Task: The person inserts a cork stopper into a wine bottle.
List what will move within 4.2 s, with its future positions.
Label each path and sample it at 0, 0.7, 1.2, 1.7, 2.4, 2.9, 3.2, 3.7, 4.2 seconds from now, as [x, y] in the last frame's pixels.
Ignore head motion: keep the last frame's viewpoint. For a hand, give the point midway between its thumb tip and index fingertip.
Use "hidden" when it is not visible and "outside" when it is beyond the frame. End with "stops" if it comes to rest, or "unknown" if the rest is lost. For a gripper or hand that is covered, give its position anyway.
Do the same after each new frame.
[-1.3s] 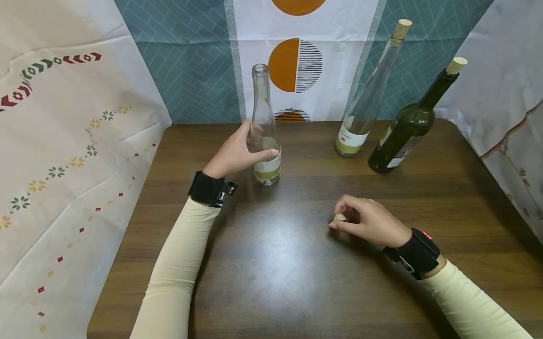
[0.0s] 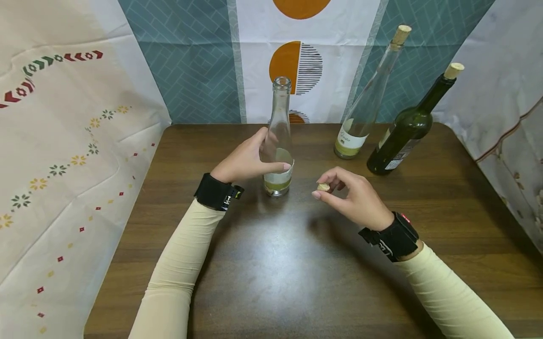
cork stopper: [323, 188] [333, 142] [330, 117] [317, 87] [296, 77] [292, 84] [292, 83] [293, 84] [297, 83]
right hand: [316, 189] [327, 144] [324, 117] [313, 83] [290, 77] [290, 76] [283, 89] [287, 90] [279, 110]

